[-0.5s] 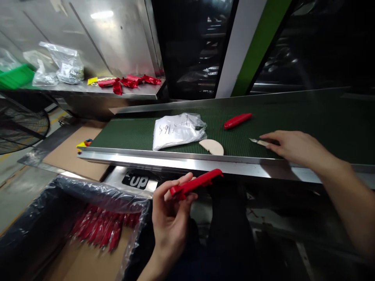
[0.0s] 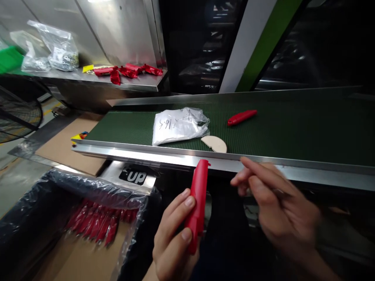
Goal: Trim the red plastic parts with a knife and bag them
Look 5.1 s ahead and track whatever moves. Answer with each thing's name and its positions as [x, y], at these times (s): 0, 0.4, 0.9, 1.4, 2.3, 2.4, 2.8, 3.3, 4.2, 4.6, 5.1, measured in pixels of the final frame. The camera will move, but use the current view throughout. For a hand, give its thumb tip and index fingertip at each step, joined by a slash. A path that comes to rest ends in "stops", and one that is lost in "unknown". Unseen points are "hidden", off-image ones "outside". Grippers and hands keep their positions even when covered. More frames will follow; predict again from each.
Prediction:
red plastic handle shell: [197, 205] [208, 216] [209, 229] [189, 232] [193, 223] [194, 223] [197, 221] [202, 223] [209, 223] [196, 226] [186, 272]
cream-handled trimming knife: [274, 191] [231, 229] [236, 234] [234, 275] [262, 265] [261, 262] [259, 255] [267, 232] [271, 230] [262, 267] [229, 214]
right hand: [254, 187]/[241, 167] [212, 201]/[210, 208] [213, 213]/[209, 214] [226, 237]/[215, 235] [218, 251]/[210, 241] [218, 250]/[211, 239] [225, 240]/[214, 229] [234, 223]/[233, 227] [245, 227]/[238, 207] [229, 261]/[220, 251] [223, 232]/[203, 218]

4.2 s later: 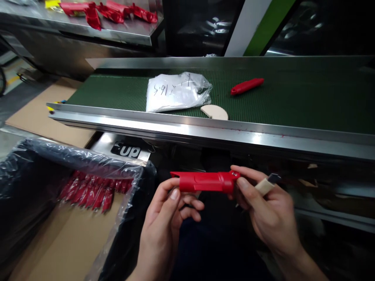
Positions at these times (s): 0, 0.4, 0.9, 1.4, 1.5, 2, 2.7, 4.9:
red plastic handle shell: [205, 182] [192, 185] [181, 221] [186, 226] [187, 227] [188, 227] [189, 231] [176, 205]
cream-handled trimming knife: [260, 190] [248, 217] [222, 176] [220, 185] [221, 185] [222, 187] [225, 186] hidden
left hand: [177, 190]/[183, 183] [176, 180]/[175, 172] [180, 192]/[188, 184] [188, 198]/[195, 186] [189, 198]/[195, 186] [191, 198]/[197, 186] [192, 202]/[199, 189] [169, 171]/[181, 167]
right hand: [240, 184]/[234, 169] [224, 211]/[216, 202] [220, 187]/[202, 172] [222, 195]/[203, 181] [224, 195]/[204, 181] [225, 197]/[205, 183] [228, 198]/[206, 182] unknown

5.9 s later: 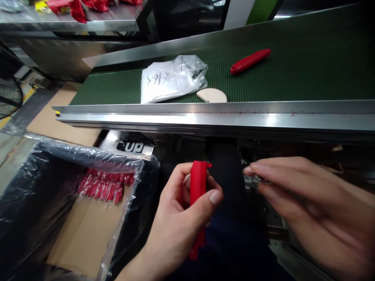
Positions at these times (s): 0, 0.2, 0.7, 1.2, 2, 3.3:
red plastic handle shell: [198, 209] [203, 212] [208, 216] [204, 219] [200, 223] [203, 232]
cream-handled trimming knife: hidden [263, 171] [265, 174] [271, 173] [252, 184] [273, 185]
left hand: [222, 186]/[208, 176] [232, 190]/[217, 181] [239, 193]/[224, 182] [234, 193]/[226, 185] [217, 195]/[230, 185] [213, 201]/[235, 203]

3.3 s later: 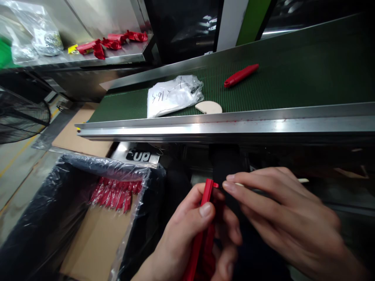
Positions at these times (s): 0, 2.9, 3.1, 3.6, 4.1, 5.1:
red plastic handle shell: [202, 229] [257, 90] stops
red plastic handle shell: [241, 76] [237, 80] [225, 104] [183, 185] [169, 202] [168, 208]
cream-handled trimming knife: [258, 184] [288, 149] [271, 135] [205, 145] [188, 161] [192, 165]
left hand: [206, 199]/[226, 200] [232, 86]/[232, 44] [220, 111]/[217, 65] [184, 155]/[188, 147] [162, 172]/[174, 169] [162, 174]/[173, 174]
right hand: [244, 200]/[225, 188] [258, 142]/[252, 134] [262, 125]/[261, 111] [188, 144]/[187, 147] [193, 170]/[170, 159] [196, 176]/[173, 164]

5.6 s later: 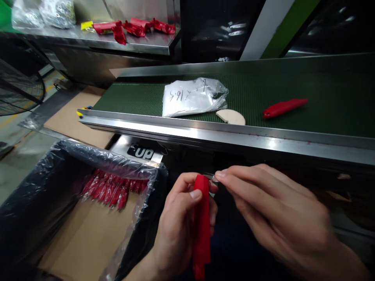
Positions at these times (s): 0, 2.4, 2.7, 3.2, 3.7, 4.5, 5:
red plastic handle shell: [201, 226] [228, 196] [230, 216] [244, 221] [258, 225] [261, 226] [259, 242]
cream-handled trimming knife: [237, 183] hidden [295, 206] [306, 192] [330, 177] [304, 197] [317, 196]
left hand: [199, 188]/[211, 189] [247, 184]/[227, 157] [257, 204]/[232, 172] [274, 214]/[238, 178] [290, 228]/[256, 183] [281, 224]/[259, 183] [256, 211]/[264, 203]

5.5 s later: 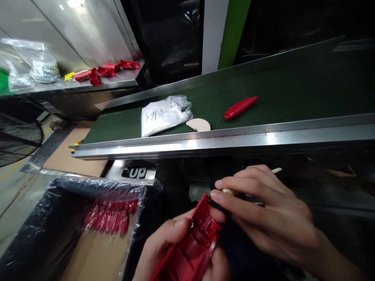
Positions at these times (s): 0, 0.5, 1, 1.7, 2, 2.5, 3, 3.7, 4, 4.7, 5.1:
red plastic handle shell: [189, 246] [196, 252] [173, 199] [170, 197] [166, 197] [145, 197] [106, 190] [148, 176] [150, 178] [150, 178] [144, 180]
cream-handled trimming knife: [241, 187] [258, 178] [213, 229] [206, 229] [205, 222] [257, 97] [238, 89] [228, 104] stops
left hand: [177, 216]/[207, 223] [196, 223]/[230, 235] [159, 173]/[178, 163] [156, 172]/[174, 162] [154, 172]/[171, 164] [138, 173]/[152, 162] [95, 183]/[118, 161] [134, 181]/[138, 179] [134, 186]/[137, 182] [131, 187]/[136, 185] [132, 186]/[138, 179]
right hand: [230, 205]/[213, 197] [247, 191]/[231, 186] [214, 238]/[192, 234] [203, 236]/[180, 231] [199, 234]/[177, 229] [245, 103]/[235, 92] [221, 91]/[226, 92] [172, 177]/[160, 168] [169, 174]/[165, 169] [166, 173]/[165, 170] [161, 191]/[149, 180]

